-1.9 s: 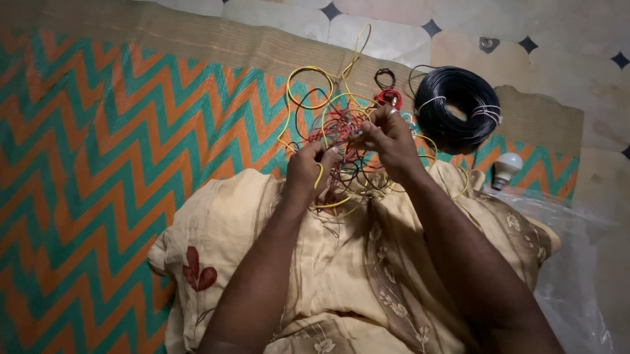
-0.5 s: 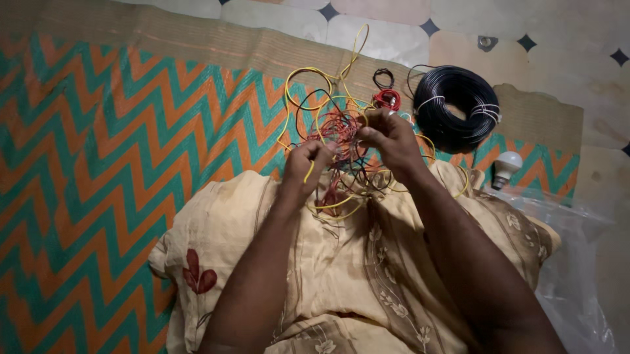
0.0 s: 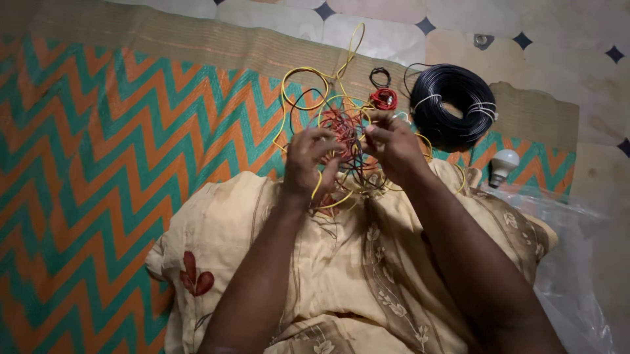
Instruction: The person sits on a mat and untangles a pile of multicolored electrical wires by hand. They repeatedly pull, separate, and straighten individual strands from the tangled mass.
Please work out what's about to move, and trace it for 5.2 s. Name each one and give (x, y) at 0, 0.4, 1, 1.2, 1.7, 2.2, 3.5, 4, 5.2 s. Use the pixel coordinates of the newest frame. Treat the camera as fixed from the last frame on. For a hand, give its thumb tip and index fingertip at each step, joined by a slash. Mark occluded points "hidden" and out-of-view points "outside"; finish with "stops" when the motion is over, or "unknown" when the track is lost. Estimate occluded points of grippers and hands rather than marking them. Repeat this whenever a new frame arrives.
left hand: (338, 160)/(340, 147) (348, 160)/(357, 150) (335, 149)/(330, 142) (329, 153)/(330, 140) (326, 155)/(327, 136) (325, 147)/(328, 133) (344, 155)/(346, 153) (348, 158)/(345, 154) (341, 156)/(345, 151)
right hand: (370, 128)/(370, 118) (362, 130)/(364, 115) (352, 138)/(342, 128) (342, 161)/(333, 127) (354, 151)/(346, 129) (370, 136)/(363, 130) (360, 150)/(356, 148) (363, 143)/(367, 160) (365, 151)/(361, 147)

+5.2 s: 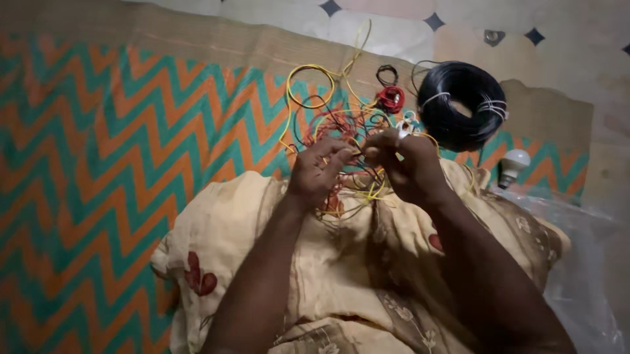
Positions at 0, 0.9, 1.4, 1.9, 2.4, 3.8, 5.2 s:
left hand: (348, 155)/(352, 150) (343, 153)/(345, 159) (350, 159)/(350, 155) (350, 156)/(348, 155) (351, 159)/(349, 153) (344, 163)/(343, 157) (333, 153)/(331, 156)
right hand: (373, 150)/(368, 146) (360, 156)/(358, 156) (371, 139)/(374, 169) (361, 150)/(363, 159) (372, 145)/(373, 169) (357, 154)/(350, 182) (345, 157)/(344, 154)

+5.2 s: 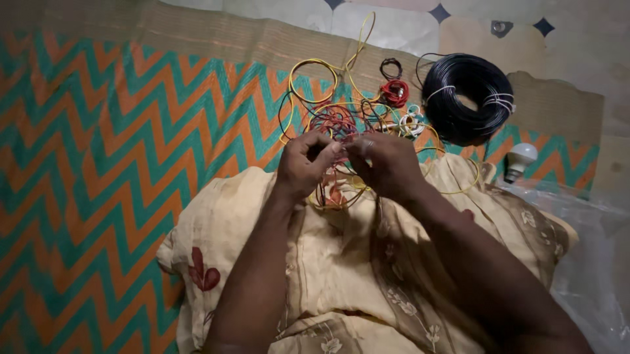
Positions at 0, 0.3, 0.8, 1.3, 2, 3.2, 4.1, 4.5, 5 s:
left hand: (336, 149)/(334, 152) (332, 149)/(328, 153) (336, 165)/(330, 165) (336, 152)/(333, 153) (339, 165)/(336, 160) (338, 150)/(336, 155) (341, 151)/(338, 152) (343, 149)/(340, 150) (336, 146)/(336, 151)
right hand: (348, 153)/(346, 151) (342, 155)/(347, 167) (345, 173)/(352, 174) (353, 154)/(356, 164) (351, 165)/(353, 175) (352, 164)/(355, 161) (356, 150)/(354, 165) (356, 146)/(354, 159) (351, 161)/(343, 158)

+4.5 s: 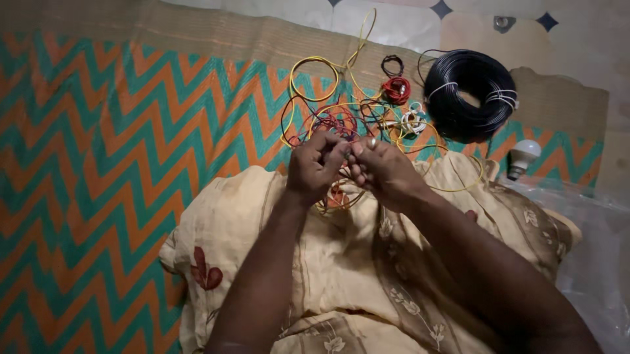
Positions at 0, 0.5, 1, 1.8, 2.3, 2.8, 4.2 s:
left hand: (343, 146)/(341, 147) (336, 143)/(336, 148) (339, 146)/(337, 147) (306, 130)/(308, 133) (308, 128)/(318, 130) (332, 138)/(336, 141) (341, 148)/(341, 153)
right hand: (357, 143)/(355, 157) (352, 159)/(344, 156) (344, 161)/(348, 154) (341, 167)/(338, 169) (371, 136)/(367, 137) (360, 148)/(369, 136) (346, 160)/(347, 148)

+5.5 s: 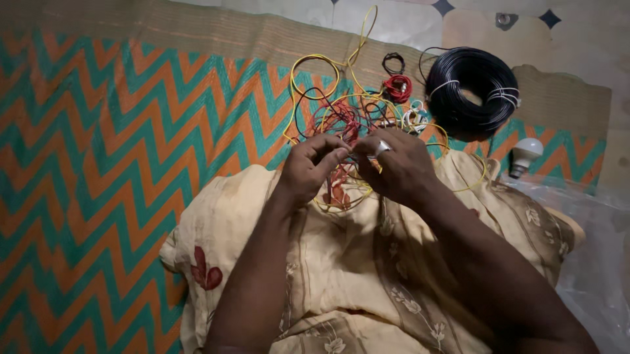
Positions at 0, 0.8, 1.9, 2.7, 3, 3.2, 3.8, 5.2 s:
right hand: (356, 156)/(359, 148) (355, 156)/(360, 140) (363, 154)/(368, 142) (360, 146)/(360, 163) (357, 157)/(360, 143) (352, 157)/(358, 153) (354, 155)/(356, 149) (371, 138)/(366, 151)

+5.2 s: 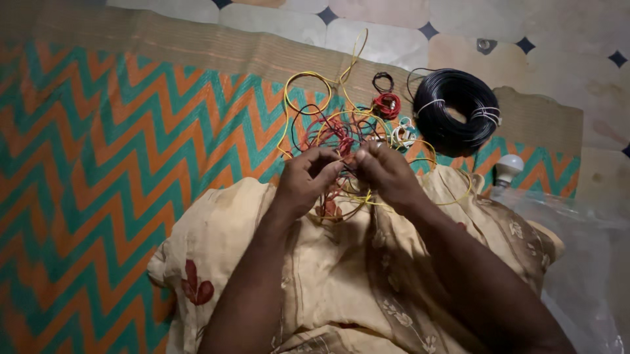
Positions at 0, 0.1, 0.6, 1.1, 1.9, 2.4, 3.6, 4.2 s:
left hand: (338, 167)/(338, 161) (337, 165)/(339, 161) (332, 168)/(336, 162) (286, 150)/(306, 147) (342, 197)/(346, 147) (352, 171)/(358, 150) (337, 161)/(344, 162) (292, 143)/(307, 148)
right hand: (361, 153)/(356, 165) (367, 148)/(364, 163) (352, 179)/(347, 167) (368, 169)/(351, 158) (377, 153)/(371, 146) (353, 162)/(353, 156) (357, 170)/(353, 166) (361, 173)/(358, 162)

